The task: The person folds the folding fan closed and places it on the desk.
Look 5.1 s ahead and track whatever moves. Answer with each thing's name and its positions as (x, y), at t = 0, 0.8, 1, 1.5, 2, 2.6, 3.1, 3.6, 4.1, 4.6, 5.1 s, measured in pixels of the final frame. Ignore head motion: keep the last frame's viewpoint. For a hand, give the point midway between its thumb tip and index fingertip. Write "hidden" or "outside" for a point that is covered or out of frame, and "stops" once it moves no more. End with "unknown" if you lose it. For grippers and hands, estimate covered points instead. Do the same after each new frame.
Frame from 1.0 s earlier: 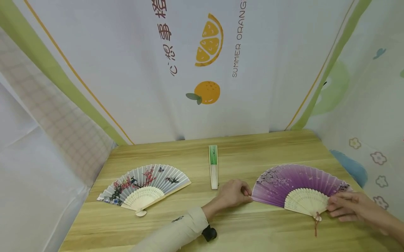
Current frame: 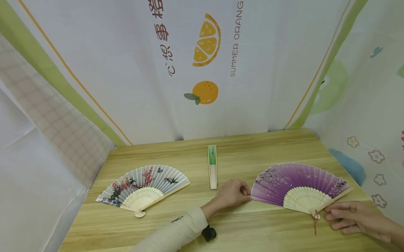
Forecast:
purple folding fan: (300, 184) (299, 185) (300, 185) (300, 185) (299, 185) (300, 185) (295, 178) (283, 169) (268, 162) (253, 158) (240, 155)
left hand: (247, 198) (247, 198) (247, 198) (248, 197) (248, 197) (248, 197) (243, 189) (233, 179) (218, 175) (205, 170) (194, 168)
right hand: (329, 212) (327, 211) (326, 210) (323, 208) (321, 208) (322, 207) (317, 197) (303, 188) (283, 182) (267, 178) (253, 174)

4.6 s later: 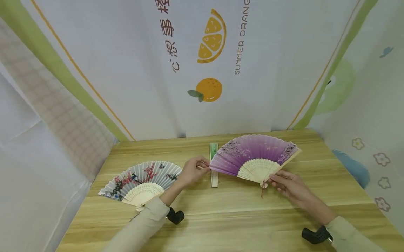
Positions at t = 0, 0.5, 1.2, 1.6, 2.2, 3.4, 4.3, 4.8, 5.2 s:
purple folding fan: (255, 157) (243, 154) (227, 150) (226, 150) (224, 149) (220, 151) stops
left hand: (207, 168) (195, 166) (182, 158) (183, 153) (186, 145) (200, 149) (200, 154) (204, 154) (208, 155)
right hand: (269, 178) (255, 173) (236, 170) (234, 169) (231, 170) (226, 173) (226, 173) (225, 174) (224, 176)

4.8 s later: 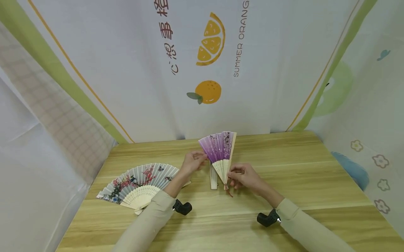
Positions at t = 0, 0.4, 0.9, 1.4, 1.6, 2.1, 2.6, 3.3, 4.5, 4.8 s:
left hand: (204, 156) (207, 157) (210, 156) (210, 156) (210, 157) (215, 160) (217, 164) (219, 165) stops
right hand: (225, 176) (223, 178) (222, 179) (222, 173) (221, 174) (222, 174) (222, 176) (224, 174) (224, 168) (224, 168)

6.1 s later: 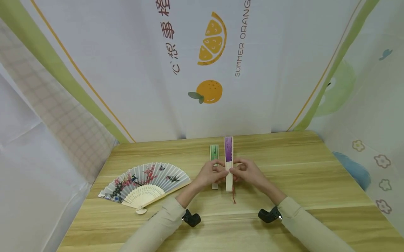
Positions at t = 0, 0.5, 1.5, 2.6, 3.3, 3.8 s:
left hand: (224, 170) (224, 172) (222, 174) (190, 172) (170, 175) (153, 174)
right hand: (227, 168) (228, 170) (232, 170) (215, 169) (199, 175) (186, 184)

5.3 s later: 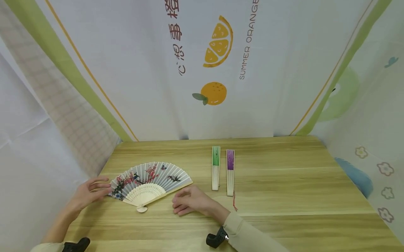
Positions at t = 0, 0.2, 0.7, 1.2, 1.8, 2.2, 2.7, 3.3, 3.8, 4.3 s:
left hand: (106, 185) (102, 188) (94, 192) (94, 192) (98, 192) stops
right hand: (169, 201) (168, 201) (166, 202) (160, 203) (157, 203) (156, 203) (155, 204) (154, 202) (152, 203) (151, 198)

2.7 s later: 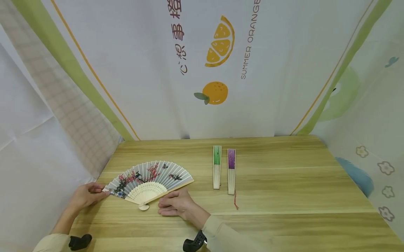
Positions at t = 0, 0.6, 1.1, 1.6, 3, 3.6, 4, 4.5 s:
white floral folding fan: (148, 182) (148, 182) (148, 182) (148, 182) (147, 181) (152, 173) (173, 157) (203, 150)
left hand: (102, 191) (102, 190) (103, 189) (104, 190) (104, 190) (106, 187) (128, 172) (156, 162)
right hand: (156, 202) (156, 201) (154, 201) (153, 196) (152, 196) (159, 190) (182, 175) (213, 167)

